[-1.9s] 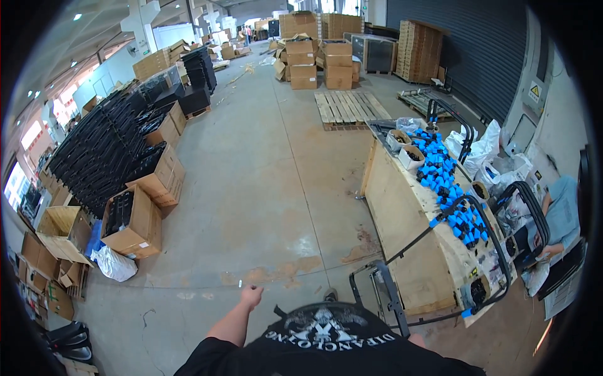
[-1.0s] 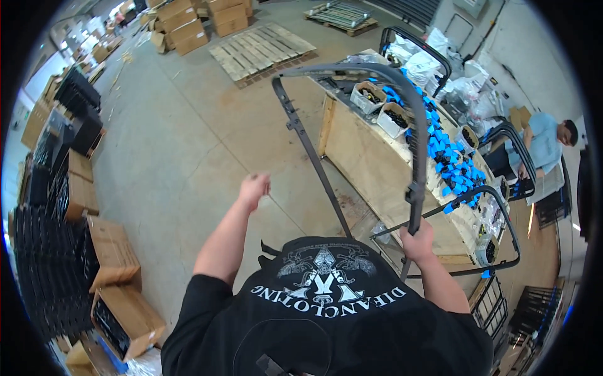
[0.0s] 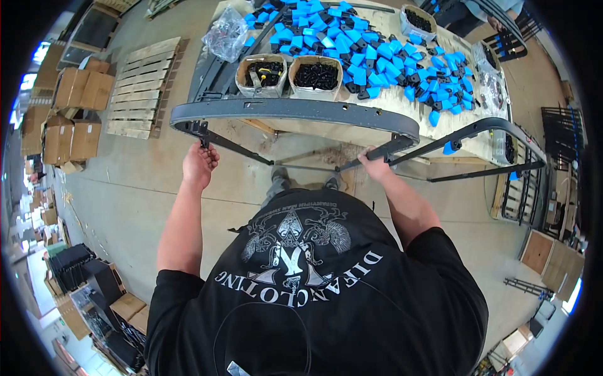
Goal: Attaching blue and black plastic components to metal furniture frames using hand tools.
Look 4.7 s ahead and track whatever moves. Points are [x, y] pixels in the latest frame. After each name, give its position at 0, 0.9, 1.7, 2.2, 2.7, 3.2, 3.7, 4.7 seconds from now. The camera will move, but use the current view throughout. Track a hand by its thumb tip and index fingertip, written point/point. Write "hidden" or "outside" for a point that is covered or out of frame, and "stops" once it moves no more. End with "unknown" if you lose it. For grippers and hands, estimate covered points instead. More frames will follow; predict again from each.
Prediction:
black U-shaped metal frame: [297, 110] [290, 105] [297, 77] stops
handful of black bolts and nuts: hidden hidden hidden hidden hidden hidden [338, 126] [367, 188]
left hand: [199, 141]/[210, 148] [207, 129]/[218, 139] [207, 118]/[225, 123] [213, 178]/[214, 176] [202, 190]/[201, 187] [209, 189]/[206, 186] [229, 142]/[229, 142] [271, 89]/[267, 84]
right hand: [359, 157]/[364, 157] [390, 136]/[381, 136] [373, 141]/[372, 141] [314, 85]/[316, 72] [320, 84]/[325, 82] [328, 78]/[330, 76] [340, 113]/[336, 117] [366, 182]/[364, 184]

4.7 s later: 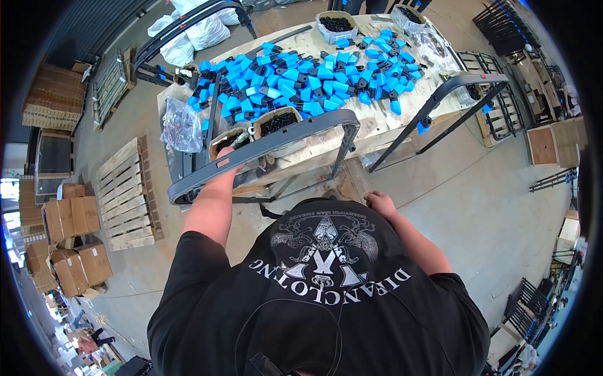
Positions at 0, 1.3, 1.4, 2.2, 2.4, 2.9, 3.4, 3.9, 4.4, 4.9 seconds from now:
blue and black plastic lever: hidden hidden hidden hidden hidden hidden [379, 171] [320, 207] [320, 196] [327, 206]
blue and black plastic lever: hidden hidden hidden hidden hidden hidden [379, 157] [314, 188] [282, 190] [247, 174]
handful of black bolts and nuts: [369, 200] [334, 185] [328, 183] hidden hidden hidden hidden hidden hidden hidden
left hand: [244, 157]/[238, 153] [293, 174]/[293, 166] [305, 178]/[304, 169] [273, 225]/[267, 224] [277, 234]/[272, 232] [266, 244]/[266, 236] [318, 180]/[322, 175] [325, 192]/[333, 174] [288, 193]/[288, 184] [250, 173]/[242, 173]
right hand: [366, 196]/[365, 199] [335, 171]/[333, 179] [330, 167]/[328, 177] [365, 91]/[376, 103] [361, 83]/[371, 92] [370, 93]/[373, 96] [386, 184]/[381, 157] [333, 213]/[347, 199] [317, 203]/[319, 208] [324, 212]/[326, 214]

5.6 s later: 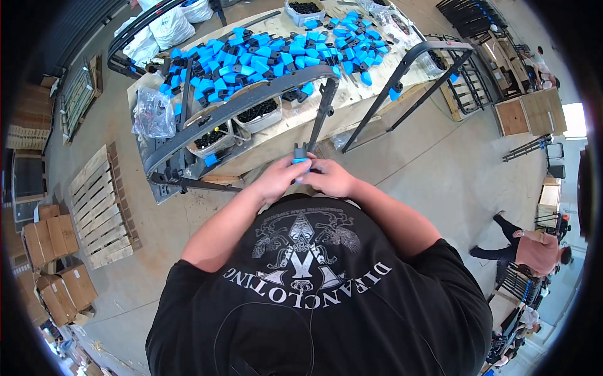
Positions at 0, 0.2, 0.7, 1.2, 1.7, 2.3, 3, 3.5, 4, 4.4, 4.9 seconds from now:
blue and black plastic lever: [300, 160] [289, 149] [333, 139] [327, 133] [333, 133] [327, 130] [324, 125] [336, 114] stops
handful of black bolts and nuts: hidden [339, 167] [357, 143] [358, 142] hidden hidden [344, 123] [349, 134] [348, 135] stops
left hand: [303, 160]/[308, 162] [303, 147]/[302, 147] [347, 142]/[337, 136] [342, 134]/[333, 135] [336, 128]/[332, 128] [330, 128]/[325, 124] [325, 130]/[316, 130] [348, 140]/[343, 126] [348, 137]/[346, 127] [348, 140]/[345, 133] [341, 134]/[337, 127]
right hand: [303, 175]/[300, 172] [328, 159]/[320, 162] [352, 135]/[341, 135] [349, 133]/[342, 138] [343, 117]/[342, 122] [333, 109]/[334, 113] [334, 102]/[333, 119] [347, 102]/[327, 127] [344, 106]/[328, 125] [339, 112]/[327, 128] [338, 121]/[334, 130]

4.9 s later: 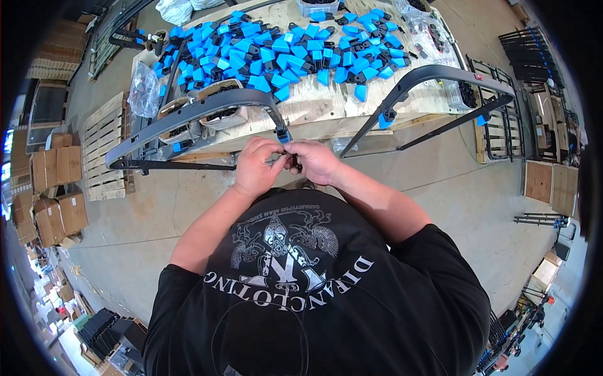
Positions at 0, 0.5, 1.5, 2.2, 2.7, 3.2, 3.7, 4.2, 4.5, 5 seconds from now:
blue and black plastic lever: [179, 146] [179, 146] [179, 146] [179, 146] [179, 146] [179, 146] [180, 153] [164, 193] [157, 194] [167, 182]
handful of black bolts and nuts: [295, 164] [298, 161] hidden hidden hidden hidden hidden [166, 199] [158, 202] hidden
left hand: [284, 159]/[280, 151] [280, 153]/[278, 144] [271, 127]/[272, 140] [265, 132]/[268, 136] [274, 131]/[275, 140] [223, 155]/[216, 145] [190, 157]/[187, 152] [163, 211]/[162, 195] [158, 210]/[159, 199] [148, 186]/[152, 184]
right hand: [288, 142]/[282, 151] [285, 144]/[285, 152] [286, 135]/[293, 134] [285, 135]/[293, 133] [286, 134]/[294, 132] [307, 141]/[312, 141] [262, 185]/[266, 190] [171, 179]/[161, 185] [163, 180]/[152, 189] [163, 189]/[175, 179]

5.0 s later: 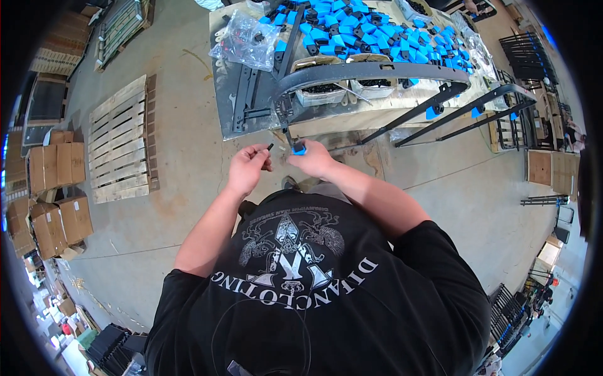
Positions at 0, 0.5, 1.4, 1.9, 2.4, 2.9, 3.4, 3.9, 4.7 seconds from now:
blue and black plastic lever: [298, 149] [288, 138] stops
left hand: [267, 152]/[270, 150] [268, 132]/[274, 134] [303, 167]/[304, 158] [297, 158]/[299, 150] [278, 137]/[276, 136] [279, 132]/[272, 137] stops
right hand: [291, 157]/[297, 148] [281, 148]/[286, 136] [312, 126]/[293, 141] [304, 142]/[297, 148] [296, 135]/[293, 135] [292, 129]/[291, 130] [292, 129]/[291, 126] [291, 131]/[290, 127] [290, 122]/[292, 130]

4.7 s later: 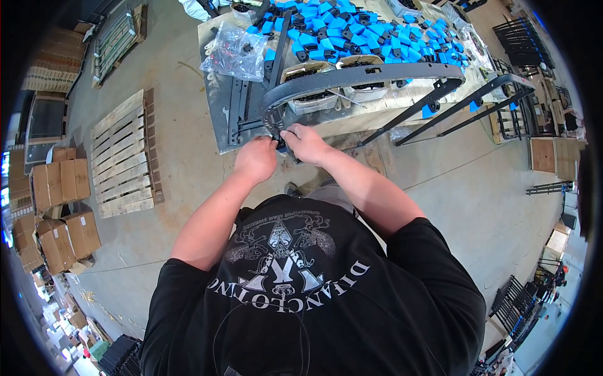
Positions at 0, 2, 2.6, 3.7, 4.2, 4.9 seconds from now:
yellow and black T-handle hex key: [338, 95] [338, 95] hidden [246, 157] [259, 155] [258, 156]
silver ratchet wrench: hidden hidden hidden [355, 148] [348, 177] [304, 145]
left hand: [275, 142]/[269, 147] [274, 143]/[268, 148] [273, 145]/[269, 148] [250, 152]/[248, 151] [253, 143]/[253, 141] [259, 137]/[261, 137]
right hand: [284, 132]/[287, 139] [285, 126]/[286, 138] [327, 86]/[326, 82] [353, 161]/[354, 154] [344, 186]/[350, 179] [302, 157]/[306, 153]

